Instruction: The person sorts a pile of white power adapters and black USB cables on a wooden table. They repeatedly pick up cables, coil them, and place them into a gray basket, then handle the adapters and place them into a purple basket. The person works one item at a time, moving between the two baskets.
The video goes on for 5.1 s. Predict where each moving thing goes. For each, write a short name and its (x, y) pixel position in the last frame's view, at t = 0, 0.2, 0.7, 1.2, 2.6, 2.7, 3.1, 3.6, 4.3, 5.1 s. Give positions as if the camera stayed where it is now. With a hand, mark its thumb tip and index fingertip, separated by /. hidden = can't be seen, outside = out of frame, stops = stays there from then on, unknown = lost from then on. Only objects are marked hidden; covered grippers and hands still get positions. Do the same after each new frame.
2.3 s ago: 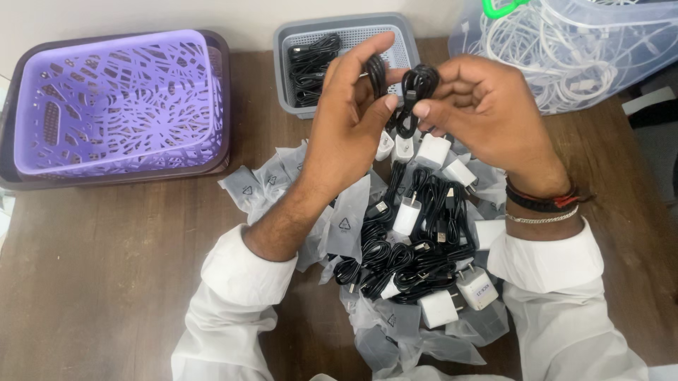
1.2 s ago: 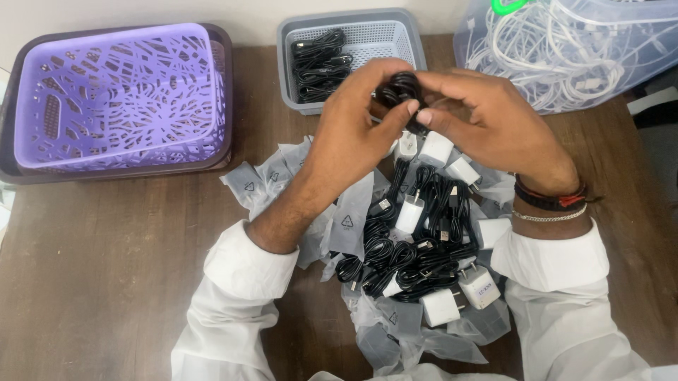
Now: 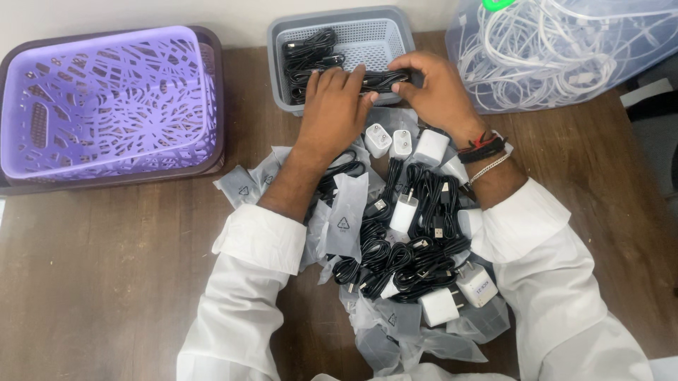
black USB cable: (376, 80) (371, 89) (369, 92) (376, 96) (378, 88) stops
black USB cable: (343, 169) (343, 169) (343, 169) (343, 169) (366, 120) (366, 118) (350, 103) (352, 77) (366, 77) (351, 106)
left hand: (373, 97)/(360, 69) (378, 107)/(359, 85) (379, 115)/(358, 99) (374, 115)/(368, 98) (374, 138)/(369, 113) (377, 134)/(372, 108) (362, 86)/(359, 59) (340, 54)/(348, 32) (361, 69)/(360, 41) (376, 93)/(370, 99)
right hand: (394, 87)/(390, 66) (396, 86)/(387, 82) (389, 88)/(380, 88) (385, 111)/(381, 95) (404, 151)/(400, 136) (399, 147)/(391, 120) (378, 148)/(413, 38) (388, 107)/(363, 88) (397, 71)/(402, 49) (390, 102)/(404, 22)

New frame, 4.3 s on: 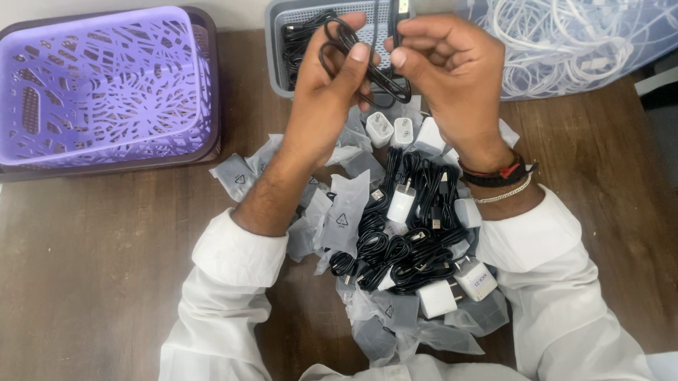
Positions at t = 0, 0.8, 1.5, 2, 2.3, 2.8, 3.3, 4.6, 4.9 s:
black USB cable: (366, 61) (351, 93) (360, 108) (373, 101) (393, 111) (383, 70) (397, 81) (373, 70) (378, 73)
left hand: (361, 52)/(360, 22) (376, 79)/(371, 86) (387, 80)/(333, 20) (402, 108)/(337, 24) (414, 124)/(358, 22) (379, 80)/(377, 85) (389, 98)/(378, 61) (354, 66)/(361, 68) (368, 64)/(356, 72)
right hand: (399, 55)/(404, 31) (388, 87)/outside (361, 174)/(380, 32) (391, 145)/(367, 79) (401, 111)/(392, 91) (408, 67)/(404, 17) (402, 83)/(392, 61) (381, 65)/(372, 63) (383, 70)/(383, 70)

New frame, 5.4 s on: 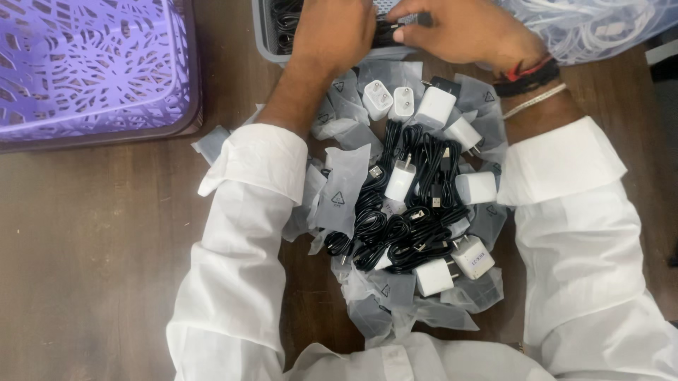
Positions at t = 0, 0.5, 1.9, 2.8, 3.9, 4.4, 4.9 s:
black USB cable: (386, 30) (378, 55) stops
black USB cable: (431, 169) (431, 169) (431, 169) (439, 207) (410, 183) (488, 166) (477, 126)
left hand: (372, 12)/(364, 17) (398, 155)/(399, 143) (394, 248)/(422, 152) (403, 185)/(435, 168) (319, 146)/(343, 133) (400, 202)/(398, 114) (487, 207)/(417, 42)
right hand: (400, 36)/(395, 18) (433, 203)/(411, 173) (460, 163)/(456, 109) (496, 158)/(474, 111) (411, 174)/(404, 143) (498, 133)/(489, 126) (488, 84)/(487, 71)

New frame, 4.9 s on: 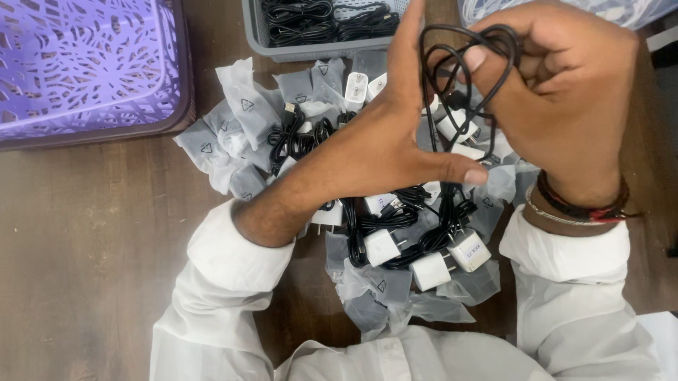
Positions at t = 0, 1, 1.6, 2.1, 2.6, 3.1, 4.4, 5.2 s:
black USB cable: (464, 85) (412, 91) (320, 62) (334, 83) (356, 68) (387, 77) (303, 45) (392, 70)
left hand: (478, 181)/(405, 10) (464, 107)/(455, 80) outside outside/(298, 8) outside/(350, 12) (388, 29)/(406, 20) outside (416, 80)/(418, 76)
right hand: (478, 52)/(477, 40) (445, 73)/(427, 59) (382, 192)/(362, 174) (394, 163)/(381, 77) (417, 96)/(412, 20) (391, 86)/(391, 54) (419, 141)/(395, 128) (445, 76)/(457, 64)

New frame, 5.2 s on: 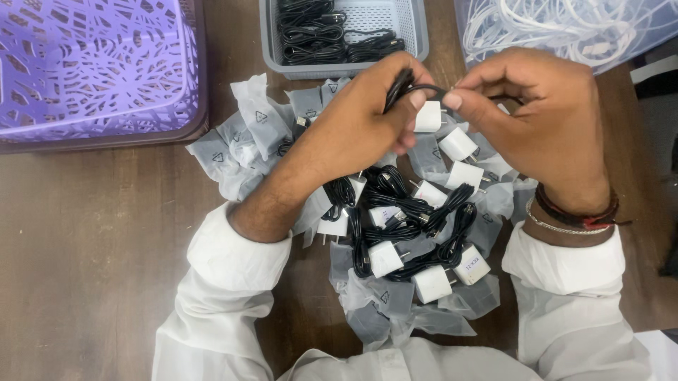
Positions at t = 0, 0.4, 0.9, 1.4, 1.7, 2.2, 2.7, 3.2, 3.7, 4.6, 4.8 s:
black USB cable: (399, 90) (372, 65) (400, 84) (404, 82) (393, 75) (328, 71) (410, 101) (423, 106) (417, 101) (441, 113) (435, 116)
left hand: (421, 100)/(423, 96) (410, 50)/(407, 49) (439, 95)/(433, 88) (442, 105)/(423, 68) (427, 62)/(424, 47) (300, 8)/(330, 33) (416, 58)/(436, 76) (465, 144)/(445, 21) (443, 125)/(416, 14) (467, 144)/(471, 119) (454, 153)/(464, 99)
right hand: (449, 96)/(459, 86) (451, 108)/(445, 88) (480, 69)/(480, 49) (437, 71)/(438, 56) (413, 117)/(401, 76) (433, 169)/(389, 170) (425, 124)/(433, 107) (452, 104)/(462, 58) (442, 105)/(433, 76) (460, 96)/(459, 68) (475, 104)/(449, 77)

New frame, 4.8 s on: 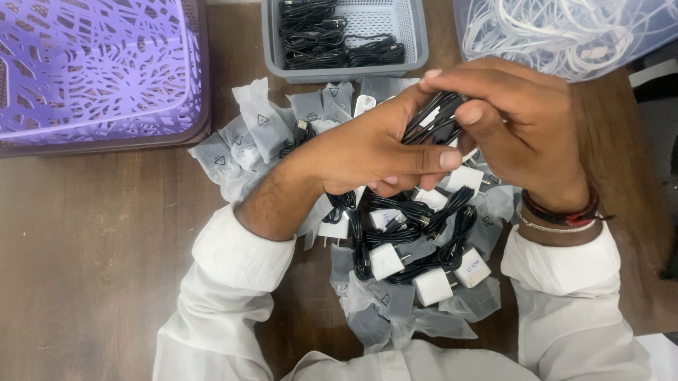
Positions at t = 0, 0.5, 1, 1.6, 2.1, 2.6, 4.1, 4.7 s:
black USB cable: (434, 120) (437, 110) (430, 96) (424, 32) (388, 24) (380, 35) (388, 26) (391, 29)
left hand: (453, 156)/(463, 102) (428, 142)/(418, 103) (411, 109)/(401, 89) (417, 53)/(400, 30) (376, 28)/(371, 11) (361, 38)/(370, 42) (362, 29)/(367, 25) (353, 131)/(358, 116)
right hand: (474, 107)/(448, 81) (449, 70)/(475, 115) (439, 109)/(420, 80) (439, 46)/(435, 22) (394, 22)/(389, 7) (388, 34)/(383, 27) (466, 99)/(449, 72) (372, 173)/(360, 151)

